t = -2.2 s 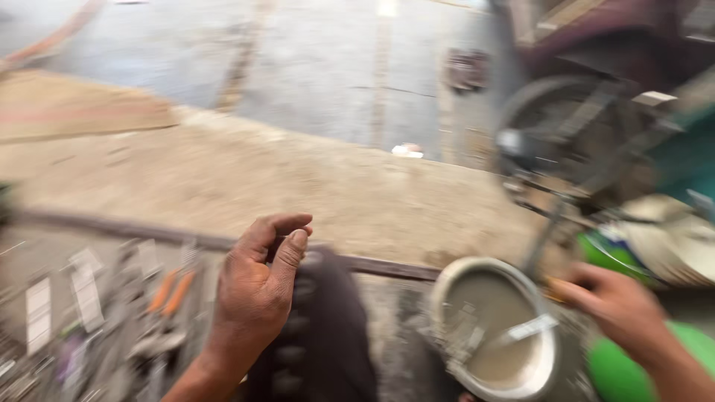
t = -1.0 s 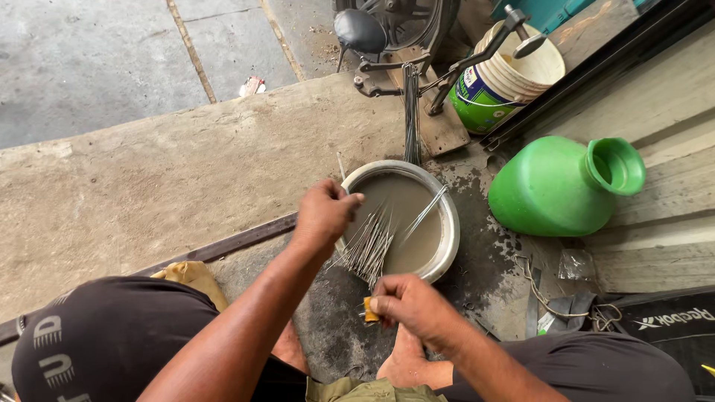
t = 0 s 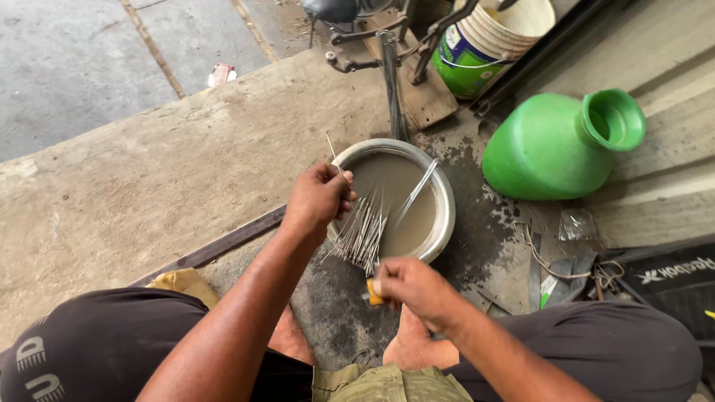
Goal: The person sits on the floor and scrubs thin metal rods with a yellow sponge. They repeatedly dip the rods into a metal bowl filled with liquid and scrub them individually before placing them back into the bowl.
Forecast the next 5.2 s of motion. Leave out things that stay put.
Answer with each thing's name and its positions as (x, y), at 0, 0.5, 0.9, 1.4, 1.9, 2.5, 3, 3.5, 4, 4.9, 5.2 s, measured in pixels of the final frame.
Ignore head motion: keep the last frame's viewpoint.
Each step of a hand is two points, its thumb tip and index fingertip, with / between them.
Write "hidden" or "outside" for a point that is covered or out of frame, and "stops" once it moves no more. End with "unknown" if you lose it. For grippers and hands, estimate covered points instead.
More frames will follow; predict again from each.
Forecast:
small yellow sponge: (374, 291) (376, 294) (380, 283) (374, 287) (371, 267) (367, 309) (409, 241) (391, 212) (370, 180) hidden hidden
thin metal rod: (352, 209) (349, 212) (354, 196) (352, 202) (372, 255) (342, 223) (342, 164) (367, 186) (364, 183) (377, 170) (435, 168)
left hand: (353, 175)/(351, 185) (345, 179)/(343, 186) (362, 198)/(365, 203) (363, 194)/(350, 202) (377, 214)/(361, 221) (342, 187)/(345, 191) (336, 153)/(341, 151) (367, 182)/(369, 176) (362, 189)/(363, 188) (366, 195)/(366, 192) (352, 207)/(352, 200)
right hand: (377, 280)/(382, 286) (376, 287)/(379, 292) (381, 276)/(385, 284) (377, 279)/(382, 286) (372, 259)/(374, 265) (368, 296)/(371, 300) (407, 237)/(411, 240) (396, 242)/(395, 241) (373, 175)/(367, 175) (391, 173)/(392, 158) (416, 182)/(414, 180)

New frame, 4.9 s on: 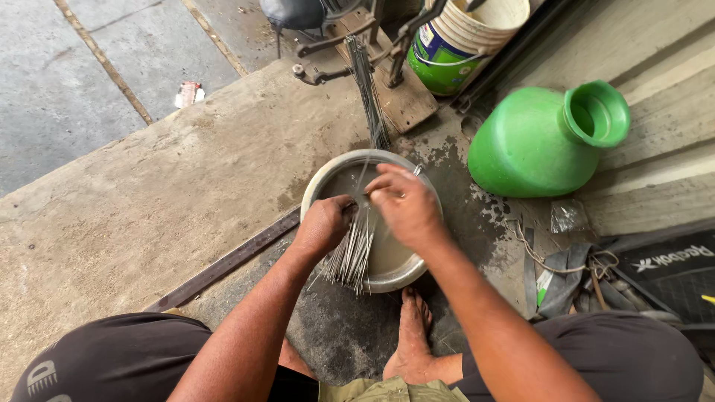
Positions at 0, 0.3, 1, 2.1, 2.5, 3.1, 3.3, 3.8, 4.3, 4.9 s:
small yellow sponge: hidden hidden hidden hidden (390, 221) (364, 239) (399, 203) (389, 246) (434, 211) (400, 249)
thin metal rod: (362, 184) (423, 172) hidden hidden hidden hidden hidden hidden hidden hidden
thin metal rod: hidden hidden hidden hidden (376, 199) (378, 219) (396, 227) (404, 233) (420, 244) (423, 226)
left hand: (354, 209)/(354, 204) (342, 219)/(341, 210) (326, 239)/(326, 239) (369, 236)/(363, 237) (363, 230)/(362, 229) (364, 253)/(362, 260) (368, 281)/(366, 284) (381, 289)/(376, 292) (399, 284)/(392, 286) (404, 274)/(394, 279)
right hand: (377, 190)/(376, 173) (405, 189)/(402, 186) (414, 218)/(413, 218) (395, 254)/(390, 253) (392, 220)/(391, 219) (373, 238)/(372, 241) (398, 208)/(404, 209) (399, 247)/(402, 254) (435, 217)/(439, 219) (414, 244)/(416, 246)

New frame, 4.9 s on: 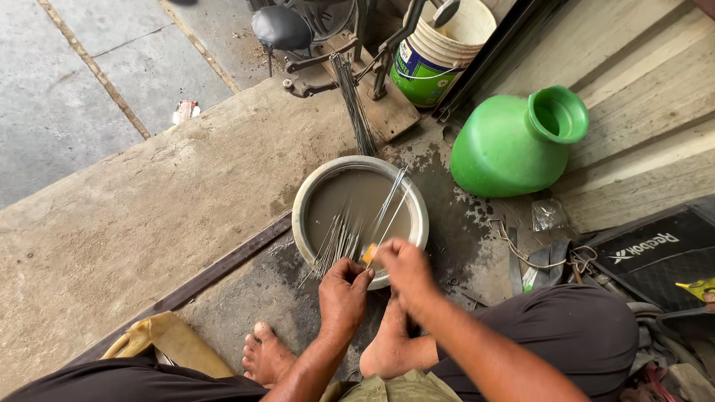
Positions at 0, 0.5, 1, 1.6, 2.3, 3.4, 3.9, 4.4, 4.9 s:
small yellow sponge: (370, 254) (373, 260) (359, 309) (345, 290) (354, 269) (363, 309) (353, 293) (359, 319) (361, 324)
thin metal rod: (388, 229) (376, 252) (330, 262) (338, 271) (361, 272) (332, 242) (346, 262) (329, 253) (324, 261)
left hand: (370, 273)/(361, 279) (358, 259)/(354, 264) (324, 236)/(318, 244) (321, 228)/(320, 233) (340, 236)/(331, 243) (347, 244)/(336, 253) (352, 250)/(340, 258) (334, 243)/(335, 246) (313, 232)/(315, 236)
right hand: (383, 248)/(384, 249) (373, 257)/(376, 262) (359, 304)/(364, 305) (346, 283)/(351, 286) (355, 272)/(361, 274) (364, 300)/(369, 305) (357, 285)/(365, 289) (360, 311)/(366, 315) (361, 317)/(367, 318)

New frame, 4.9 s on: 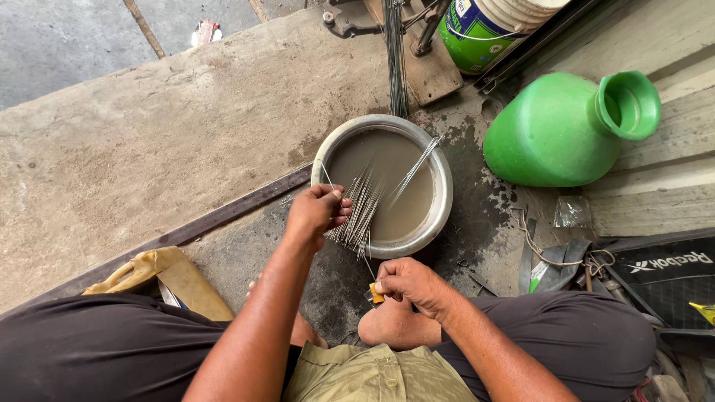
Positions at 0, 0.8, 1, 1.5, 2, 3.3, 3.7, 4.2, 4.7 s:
small yellow sponge: (377, 294) (404, 233) (392, 213) (381, 181) (360, 163) (454, 149) (425, 170) (388, 197) (386, 212)
thin metal rod: (349, 223) (330, 170) (346, 178) (367, 172) (352, 168) (424, 172) hidden hidden hidden
thin metal rod: hidden hidden hidden hidden hidden hidden (355, 170) (386, 168) (373, 221)
left hand: (341, 191)/(342, 196) (323, 157)/(327, 155) (343, 170)/(345, 162) (356, 175)/(359, 168) (353, 173)/(356, 172) (332, 207)/(333, 211) (342, 206)/(341, 208) (376, 210)/(375, 214) (385, 225)/(382, 230)
right hand: (378, 287)/(384, 290) (409, 231)/(414, 231) (396, 215)/(395, 207) (388, 173)/(382, 176) (367, 155)/(363, 158) (459, 142)/(457, 144) (394, 223)/(396, 227) (395, 195)/(390, 196) (391, 208)/(390, 214)

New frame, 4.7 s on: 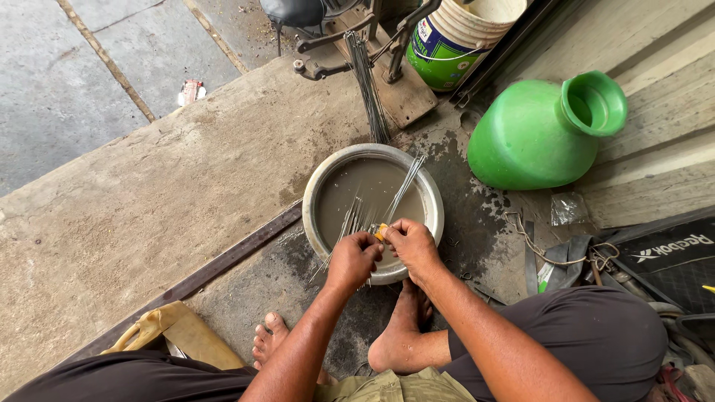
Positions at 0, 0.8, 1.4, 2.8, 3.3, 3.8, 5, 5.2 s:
small yellow sponge: (381, 232) (408, 187) (405, 210) (441, 171) (408, 207) (394, 239) (375, 282) (380, 310)
thin metal rod: (370, 243) (398, 207) (414, 203) (416, 221) (412, 204) (413, 204) (368, 255) (352, 248)
left hand: (381, 246)/(379, 251) (377, 249)/(375, 245) (384, 246)/(382, 243) (392, 258)/(387, 258) (395, 255)/(383, 254) (394, 253)/(382, 254) (353, 212)/(354, 211) (346, 214)/(338, 222)
right hand: (385, 228)/(386, 234) (414, 189)/(413, 194) (410, 209)/(412, 213) (444, 176)/(443, 181) (418, 208)/(418, 215) (404, 236)/(406, 241) (377, 281)/(384, 288) (382, 299)/(389, 305)

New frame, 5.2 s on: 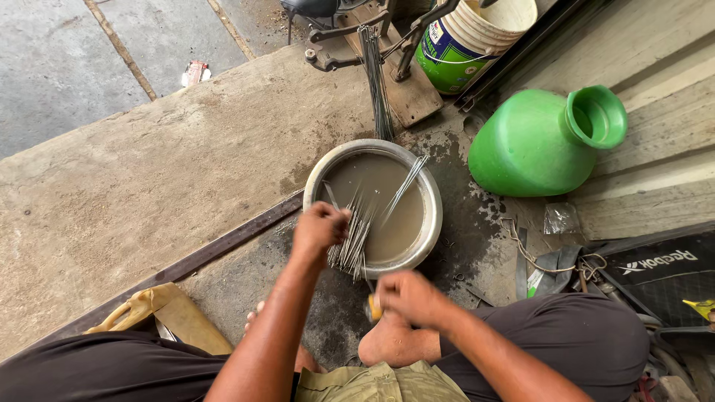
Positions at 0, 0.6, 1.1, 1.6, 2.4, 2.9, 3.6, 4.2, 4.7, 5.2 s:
small yellow sponge: (374, 306) (366, 279) (373, 316) (368, 274) (381, 297) (383, 294) (360, 267) (373, 299) (368, 250) hidden
thin metal rod: (351, 243) (362, 259) (351, 248) (359, 247) (354, 230) (356, 226) (355, 247) (346, 238) (368, 240) (331, 178)
left hand: (347, 210)/(338, 217) (349, 209)/(346, 218) (346, 205)/(334, 214) (350, 207)/(345, 218) (343, 208)/(350, 206) (351, 214)/(355, 216) (347, 215)/(338, 221) (341, 213)/(333, 221) (358, 214)/(356, 218) (326, 175)/(328, 173)
right hand: (377, 295)/(383, 301) (370, 269)/(376, 277) (375, 299)/(384, 304) (368, 267)/(374, 274) (384, 288)/(389, 297) (384, 284)/(390, 293) (364, 264)/(369, 271) (374, 288)/(381, 293) (370, 244)/(377, 251) (398, 237)/(404, 235)

